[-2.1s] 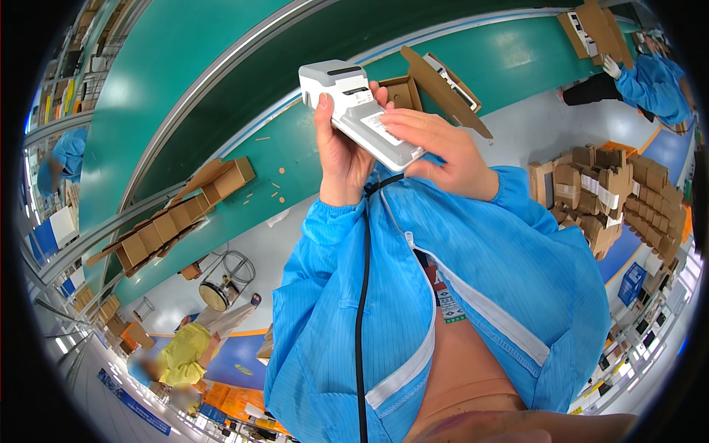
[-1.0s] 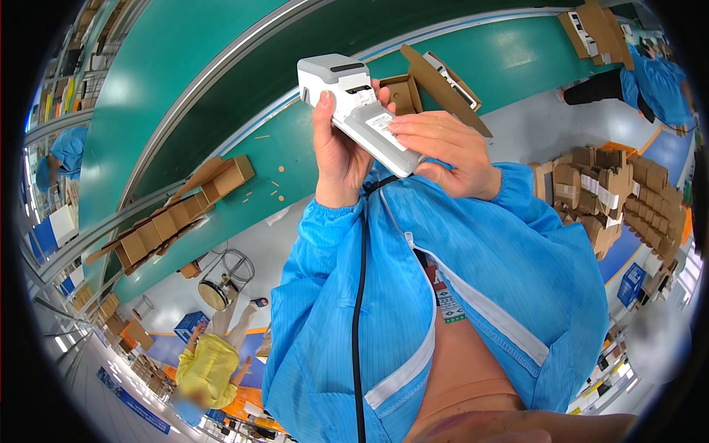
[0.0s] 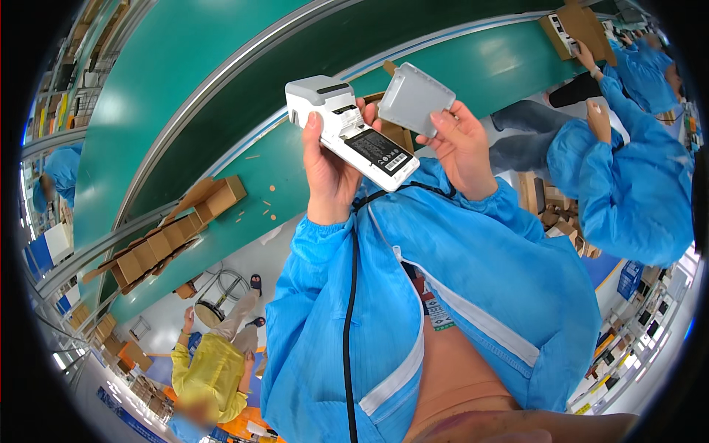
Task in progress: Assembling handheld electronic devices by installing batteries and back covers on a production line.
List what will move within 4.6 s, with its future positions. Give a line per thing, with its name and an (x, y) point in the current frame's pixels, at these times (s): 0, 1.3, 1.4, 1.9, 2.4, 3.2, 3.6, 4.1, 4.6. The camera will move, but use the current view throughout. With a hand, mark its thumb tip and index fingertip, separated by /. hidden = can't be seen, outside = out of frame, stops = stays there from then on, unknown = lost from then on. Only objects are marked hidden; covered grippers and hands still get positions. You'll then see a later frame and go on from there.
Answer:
white and gray handheld terminal: (346, 128) (346, 126) (344, 126) (352, 123) (356, 123) (361, 122) (375, 129) (384, 133) (384, 125)
gray back cover with label: (417, 100) (381, 149) (379, 148) (384, 146) (389, 147) (394, 152) (403, 162) (409, 171) (409, 158)
left hand: (310, 115)/(342, 96) (317, 113)/(348, 94) (318, 112)/(349, 93) (327, 107)/(355, 92) (335, 107)/(363, 91) (345, 109)/(368, 90) (360, 114)/(383, 93) (364, 115)/(392, 97) (365, 105)/(391, 94)
right hand: (441, 113)/(432, 96) (421, 166)/(405, 152) (421, 168)/(404, 154) (401, 192)/(393, 147) (403, 199)/(397, 145) (409, 206)/(408, 154) (420, 215)/(412, 161) (425, 214)/(411, 159) (422, 201)/(417, 154)

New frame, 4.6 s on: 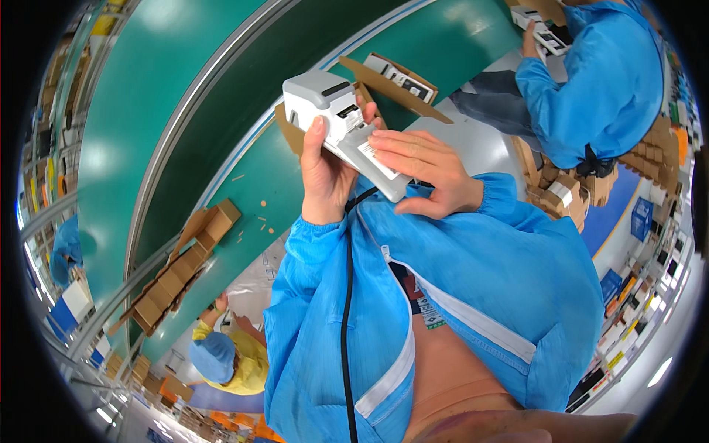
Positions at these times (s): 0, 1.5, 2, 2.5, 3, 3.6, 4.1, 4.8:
white and gray handheld terminal: (341, 131) (490, 11) (488, 13) (491, 15) (497, 22) (475, 22) (476, 19) (479, 9)
gray back cover with label: (374, 159) (499, 32) (496, 32) (501, 35) (504, 44) (487, 43) (490, 39) (502, 34)
left hand: (316, 117)/(345, 94) outside/(492, 8) outside/(489, 6) outside/(492, 9) (482, 2)/(499, 17) outside/(478, 6) outside/(475, 5) outside
right hand: (398, 199)/(380, 155) (518, 50)/(510, 28) (515, 53)/(506, 29) (517, 58)/(507, 30) (508, 63)/(508, 38) (527, 52)/(512, 40) (518, 52)/(506, 41) (507, 69)/(516, 43)

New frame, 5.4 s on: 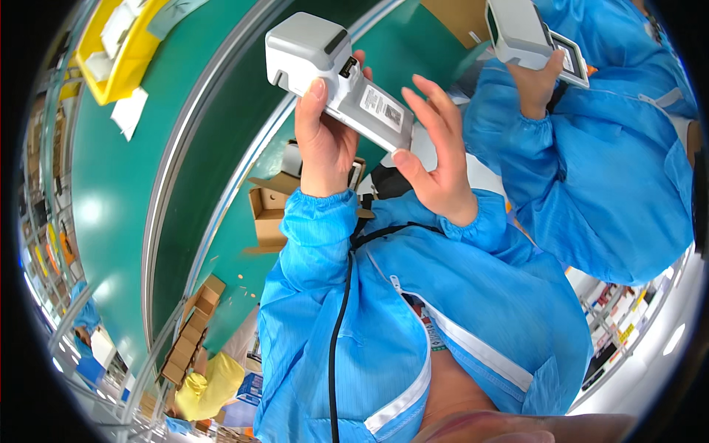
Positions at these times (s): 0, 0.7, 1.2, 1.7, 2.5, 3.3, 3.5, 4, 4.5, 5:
white and gray handheld terminal: (336, 82) (297, 107) (289, 123) (266, 145) (268, 125) (256, 155) (255, 157) (255, 162) (255, 157) (256, 167)
gray back cover with label: (377, 112) (346, 141) (343, 137) (325, 101) (325, 80) (314, 101) (313, 102) (312, 109) (310, 117) (318, 180)
left hand: (316, 80)/(328, 46) (295, 132)/(303, 74) (272, 123)/(271, 86) (248, 160)/(227, 110) (264, 148)/(221, 101) (249, 176)/(220, 113) (244, 176)/(222, 114) (245, 182)/(225, 120) (239, 190)/(217, 124) (206, 210)/(222, 119)
right hand: (388, 154)/(407, 93) (339, 176)/(337, 126) (358, 160)/(355, 108) (329, 222)/(318, 164) (314, 235)/(315, 149) (305, 261)/(287, 179) (305, 262)/(291, 175) (311, 267)/(298, 181) (337, 250)/(327, 182) (349, 230)/(353, 147)

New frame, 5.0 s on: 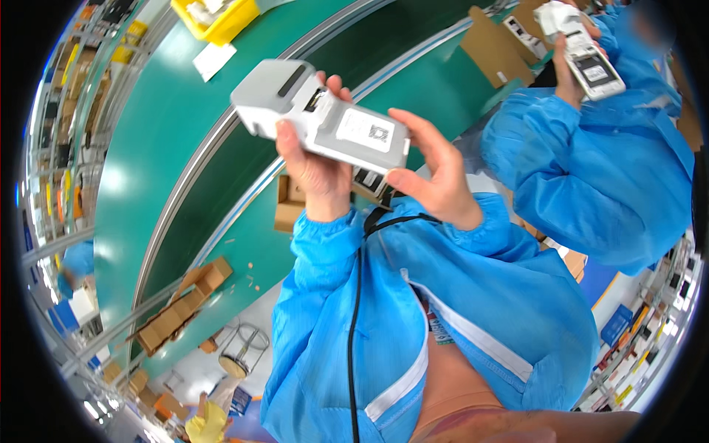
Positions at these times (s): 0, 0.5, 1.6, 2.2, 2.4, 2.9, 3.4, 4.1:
white and gray handheld terminal: (318, 113) (330, 126) (267, 223) (253, 236) (244, 243) (239, 245) (250, 256) (254, 259)
gray back cover with label: (362, 133) (365, 142) (296, 225) (271, 250) (265, 258) (264, 266) (273, 269) (279, 268)
left hand: (272, 127)/(296, 82) (295, 125)/(309, 100) (237, 229)/(250, 205) (223, 231)/(247, 204) (217, 241)/(240, 209) (212, 255)/(238, 215) (229, 262)/(240, 234) (234, 267)/(239, 246)
right hand: (380, 178)/(391, 118) (383, 172)/(390, 124) (351, 218)/(358, 200) (293, 253)/(287, 233) (284, 263)/(277, 240) (280, 258)/(277, 245) (285, 268)/(279, 256) (282, 261)/(279, 259)

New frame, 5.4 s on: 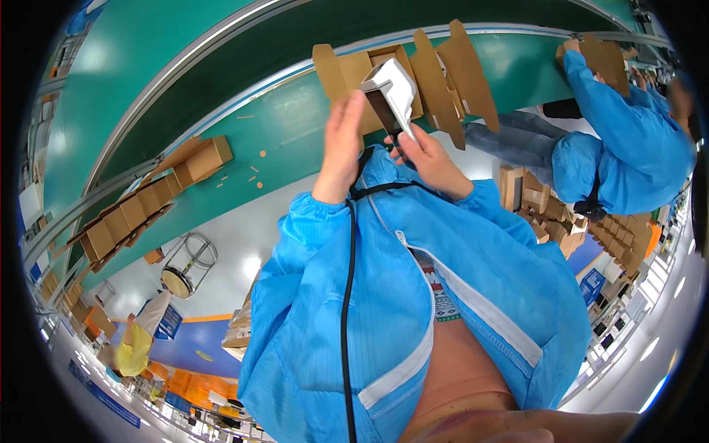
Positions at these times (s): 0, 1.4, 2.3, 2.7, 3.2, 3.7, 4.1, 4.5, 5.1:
white and gray handheld terminal: (390, 102) (353, 98) (309, 117) (306, 116) (306, 112) (300, 114) (308, 113) (310, 107) (298, 115)
open cardboard box: (368, 84) (330, 96) (294, 109) (294, 109) (292, 103) (286, 105) (296, 105) (297, 100) (283, 109)
left hand: (361, 99)/(347, 94) (295, 112)/(291, 98) (251, 116)/(249, 101) (255, 110)/(250, 99) (260, 104)/(248, 95) (254, 103)/(238, 93) (270, 95)/(254, 81) (257, 99)/(251, 90) (246, 110)/(242, 94)
right hand: (400, 138)/(390, 129) (370, 95)/(339, 103) (381, 125)/(378, 134) (379, 129)/(376, 138) (375, 126)/(371, 136) (377, 126)/(374, 136) (393, 130)/(388, 137) (396, 132)/(393, 138) (378, 129)/(376, 137)

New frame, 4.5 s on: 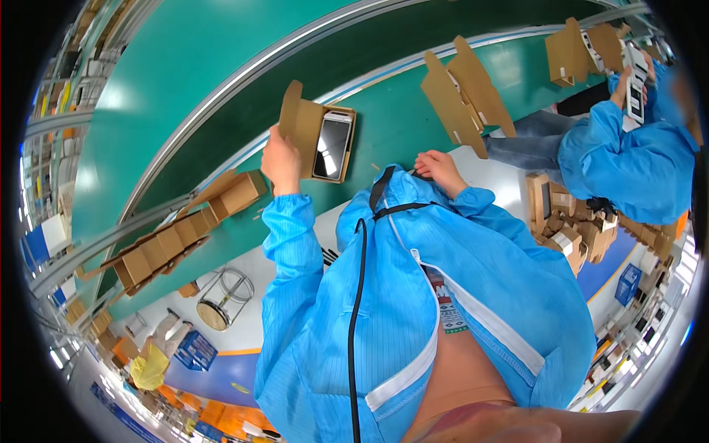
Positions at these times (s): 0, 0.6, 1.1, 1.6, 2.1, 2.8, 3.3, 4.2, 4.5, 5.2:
white and gray handheld terminal: (332, 145) (322, 154) (322, 155) (319, 155) (320, 153) (314, 155) (299, 162) (303, 157) stops
open cardboard box: (319, 140) (309, 149) (308, 149) (306, 148) (307, 145) (300, 149) (288, 154) stops
open cardboard box: (452, 104) (452, 104) (452, 104) (452, 104) (452, 104) (452, 104) (443, 112) (448, 92) (426, 102) (390, 144)
white and gray handheld terminal: (457, 104) (457, 104) (457, 104) (457, 104) (457, 104) (457, 104) (452, 108) (460, 88) (439, 101) (392, 143)
left hand: (282, 143)/(276, 135) (273, 153)/(267, 139) (272, 155)/(264, 140) (272, 151)/(269, 136) (275, 147)/(270, 136) (268, 165)/(256, 156) (255, 169)/(242, 165) (433, 135)/(409, 121) (374, 143)/(374, 129) (368, 177)/(364, 167)
right hand: (416, 156)/(414, 163) (398, 156)/(398, 164) (396, 160)/(395, 166) (398, 160)/(397, 166) (396, 158)/(395, 165) (411, 162)/(411, 167) (458, 167)/(455, 171) (435, 158)/(433, 154) (433, 139)/(435, 135) (401, 139)/(408, 134)

